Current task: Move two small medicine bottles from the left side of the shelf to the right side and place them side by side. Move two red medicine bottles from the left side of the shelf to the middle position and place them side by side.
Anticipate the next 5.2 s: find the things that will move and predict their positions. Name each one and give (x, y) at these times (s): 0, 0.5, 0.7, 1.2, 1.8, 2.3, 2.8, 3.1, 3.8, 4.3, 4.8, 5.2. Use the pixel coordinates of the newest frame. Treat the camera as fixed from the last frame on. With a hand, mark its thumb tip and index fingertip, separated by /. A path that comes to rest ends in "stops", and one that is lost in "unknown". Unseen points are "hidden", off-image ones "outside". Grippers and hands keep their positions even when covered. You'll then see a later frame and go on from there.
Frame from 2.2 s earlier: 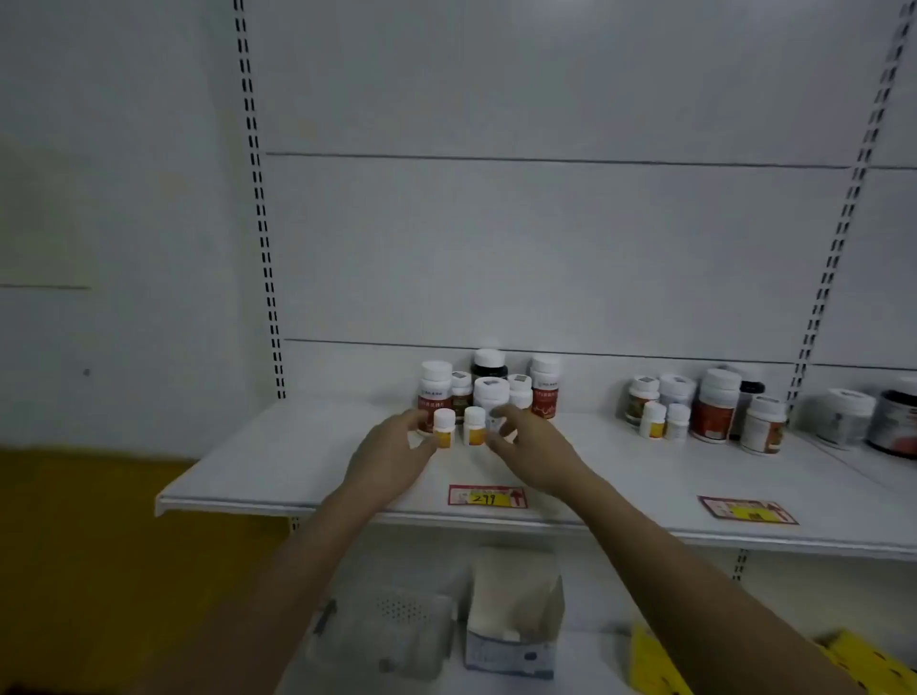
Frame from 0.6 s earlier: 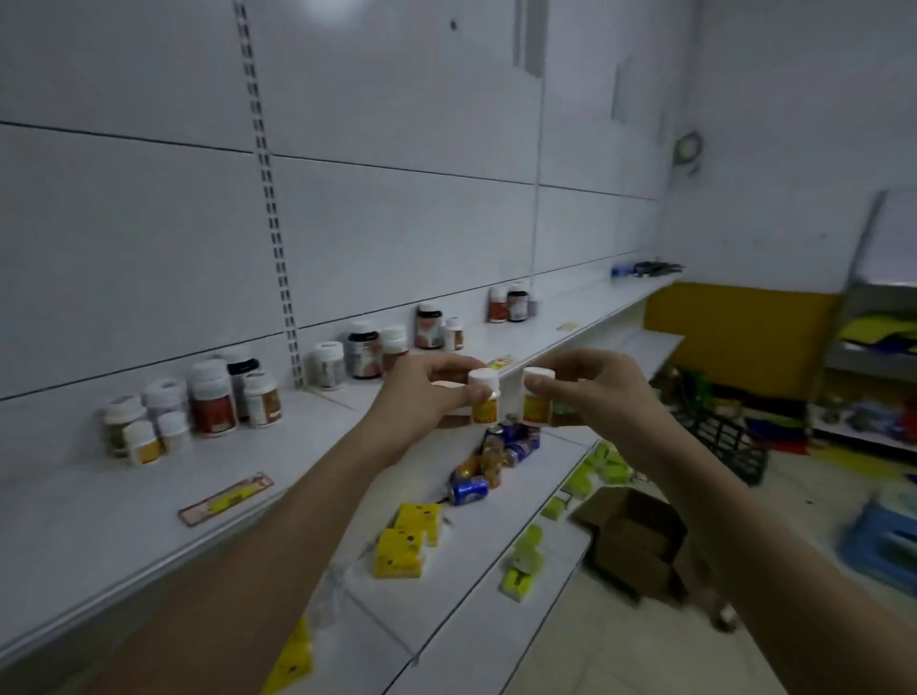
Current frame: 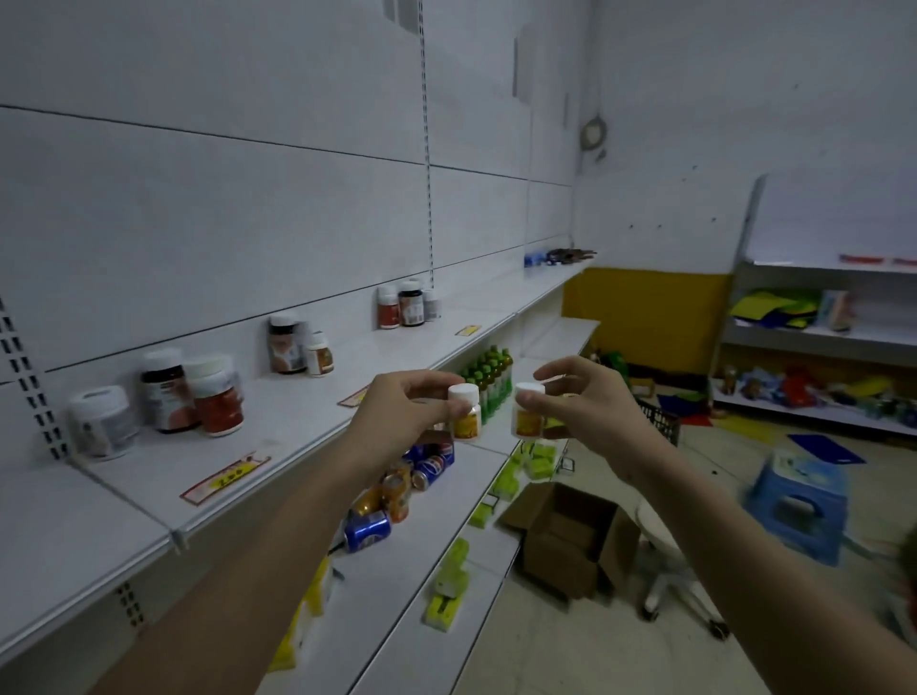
small white bottle with yellow label: (464, 411) (491, 357) (503, 345) (490, 323) (449, 319) stops
small white bottle with yellow label: (529, 410) (531, 349) (538, 337) (527, 314) (457, 314) stops
left hand: (464, 403)/(466, 379) (491, 352)/(491, 337) (503, 340)/(505, 327) (492, 318)/(487, 308) (452, 314)/(444, 303) (455, 321)/(446, 309) (449, 326)/(441, 314) (450, 317)/(435, 307) (404, 347)/(379, 375) (195, 533)/(123, 602) unknown
right hand: (520, 396)/(532, 380) (525, 337)/(533, 330) (533, 326)/(539, 320) (523, 305)/(525, 301) (456, 309)/(451, 305) (459, 311)/(450, 305) (456, 317)/(445, 308) (458, 307)/(449, 301) (421, 328)/(424, 339) (222, 469)/(213, 482) outside unknown

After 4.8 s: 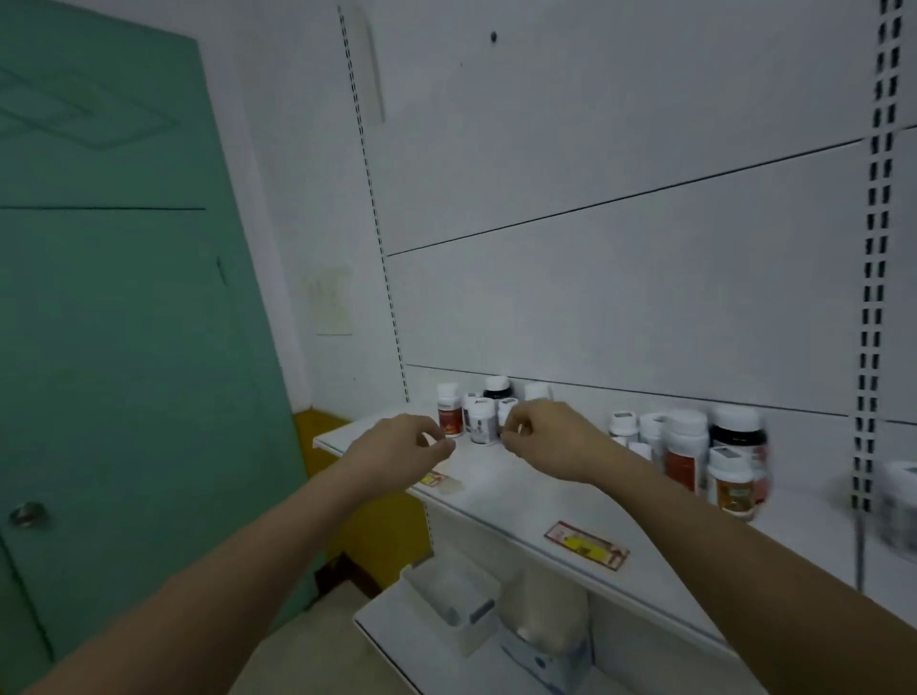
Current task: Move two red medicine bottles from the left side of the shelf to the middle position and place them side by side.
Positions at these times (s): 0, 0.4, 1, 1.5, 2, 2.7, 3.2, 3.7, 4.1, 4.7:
white bottle with red label: (450, 410) (450, 410) (450, 410) (450, 410) (448, 407) (436, 395) (404, 416) (429, 432) (514, 445) (787, 454)
white bottle with red label: (537, 393) (537, 393) (537, 393) (537, 393) (531, 409) (521, 397) (421, 423) (441, 471) (576, 520) (913, 499)
left hand: (457, 439)/(449, 442) (412, 390)/(409, 389) (427, 377)/(433, 374) (448, 383)/(455, 374) (449, 400)/(455, 381) (439, 382)/(446, 370) (399, 395)/(431, 384) (421, 396)/(471, 382) (508, 400)/(563, 379) (796, 424)/(847, 398)
right hand: (501, 434)/(504, 444) (461, 382)/(462, 390) (484, 373)/(483, 378) (525, 368)/(535, 365) (524, 389)/(544, 379) (513, 377)/(540, 373) (415, 390)/(444, 389) (426, 410)/(488, 406) (567, 433)/(631, 428) outside

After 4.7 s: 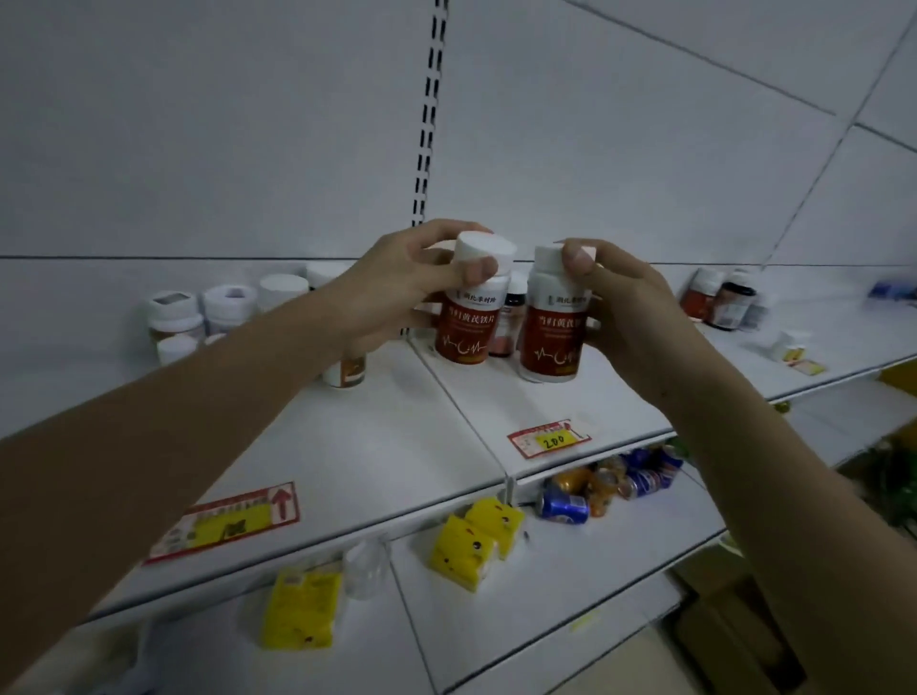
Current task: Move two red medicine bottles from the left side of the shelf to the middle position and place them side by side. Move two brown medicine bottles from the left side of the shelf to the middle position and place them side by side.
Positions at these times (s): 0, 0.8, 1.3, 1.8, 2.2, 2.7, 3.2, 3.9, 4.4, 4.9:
white bottle with red label: (471, 301) (539, 338) (519, 367) stops
white bottle with red label: (555, 314) (570, 337) (538, 359) (547, 368) (548, 367) (557, 368) stops
left hand: (489, 267)/(492, 236) (538, 313)/(526, 289) (522, 346)/(502, 314) (518, 397)/(502, 342) (517, 399)/(502, 345) (524, 401)/(493, 347) (511, 309)/(506, 282) (70, 380)/(38, 376) unknown
right hand: (569, 252)/(546, 256) (593, 300)/(572, 298) (568, 331)/(536, 317) (579, 346)/(545, 327) (577, 346)/(548, 322) (589, 348)/(566, 325) (621, 273)/(602, 274) (272, 287)/(267, 307) unknown

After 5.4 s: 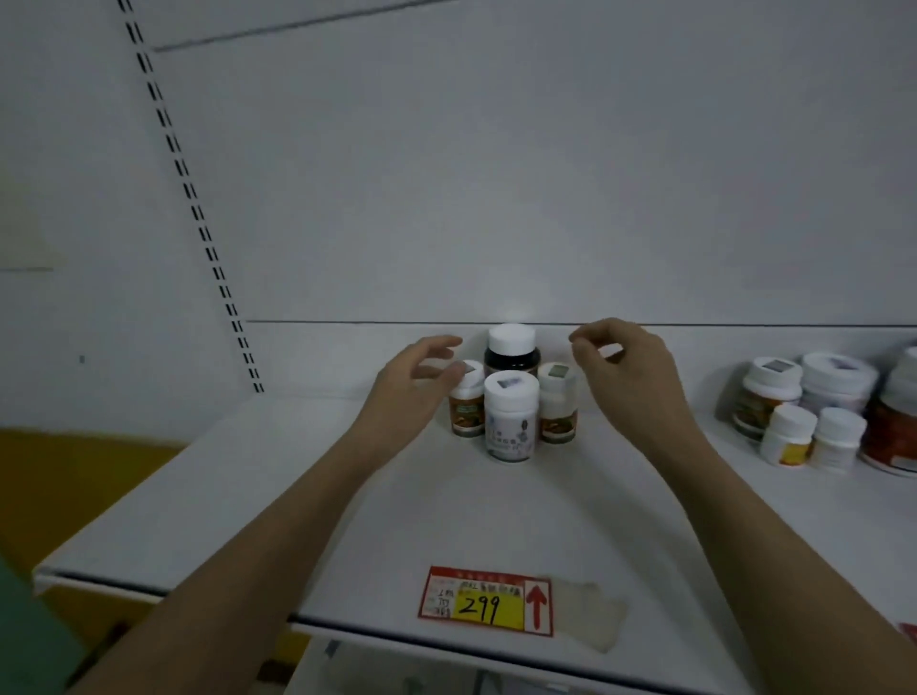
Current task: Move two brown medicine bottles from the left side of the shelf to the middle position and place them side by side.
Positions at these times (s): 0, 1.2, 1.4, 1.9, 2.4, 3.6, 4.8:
white bottle with orange-brown and green label: (467, 400) (436, 368) (415, 309) (495, 602) hidden hidden outside
white bottle with orange-brown and green label: (557, 403) (583, 383) (584, 351) (853, 648) hidden hidden outside
left hand: (459, 360)/(460, 339) (426, 351)/(427, 327) (394, 274)/(409, 252) (445, 483)/(490, 391) unknown
right hand: (582, 335)/(569, 338) (571, 364)/(594, 347) (570, 319)/(595, 301) unknown

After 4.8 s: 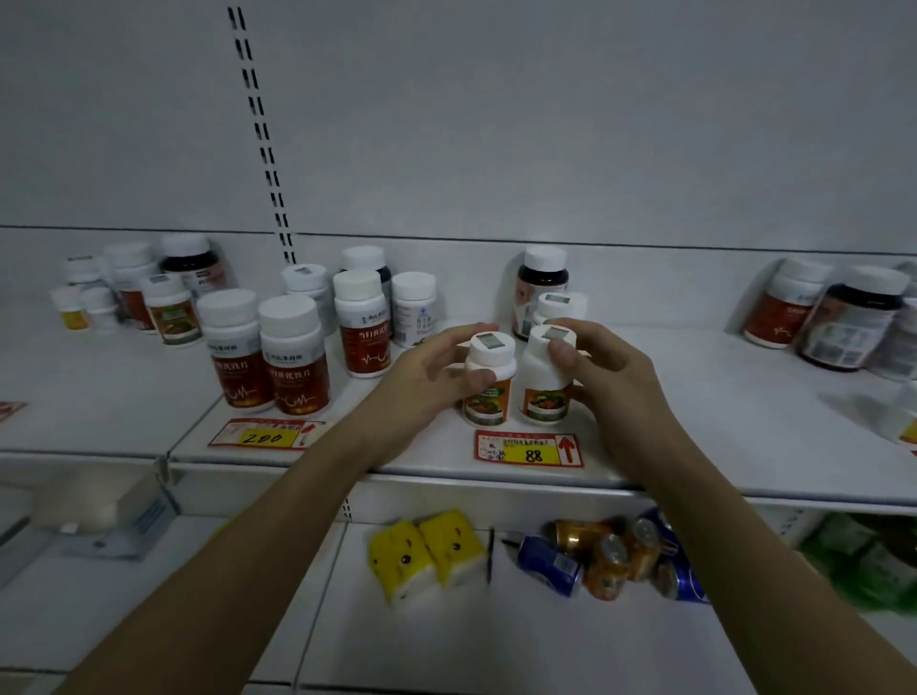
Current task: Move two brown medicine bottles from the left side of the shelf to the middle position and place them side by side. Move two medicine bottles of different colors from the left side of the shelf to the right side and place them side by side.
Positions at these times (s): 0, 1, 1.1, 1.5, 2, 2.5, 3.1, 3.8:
left hand: (492, 373)/(497, 330) (499, 403)/(495, 322) (491, 365)/(488, 317) (326, 248)/(346, 253) outside outside outside outside
right hand: (558, 343)/(544, 325) (552, 348)/(547, 327) (568, 334)/(556, 324) (419, 255)/(414, 276) outside outside outside outside

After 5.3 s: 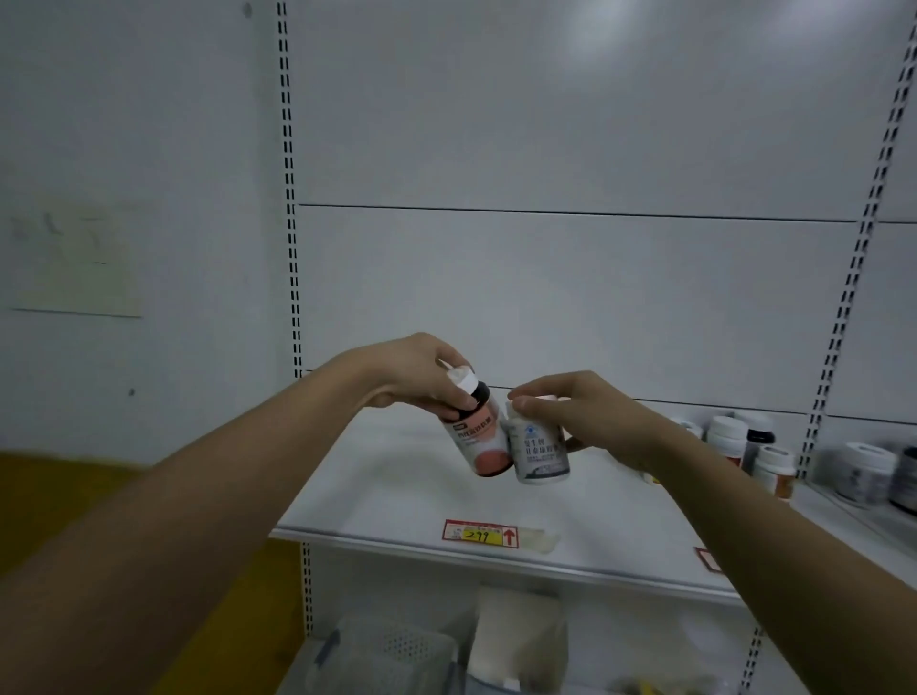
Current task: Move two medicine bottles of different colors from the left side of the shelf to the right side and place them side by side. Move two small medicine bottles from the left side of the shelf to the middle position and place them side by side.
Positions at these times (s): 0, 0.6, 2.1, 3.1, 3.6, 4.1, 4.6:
dark bottle with pink label and white cap: (474, 423) (460, 466) stops
white bottle with white and blue label: (537, 440) (539, 455) (764, 488) (715, 509) stops
left hand: (472, 407)/(474, 385) (482, 446)/(460, 420) (753, 486)/(718, 454) (673, 527)/(659, 502) (652, 458)/(645, 451) (658, 457)/(650, 440) (671, 464)/(663, 443)
right hand: (518, 397)/(507, 401) (531, 416)/(524, 411) (787, 463)/(772, 441) (730, 500)/(719, 474) (765, 442)/(751, 423) (700, 452)/(695, 442) (673, 460)/(671, 451)

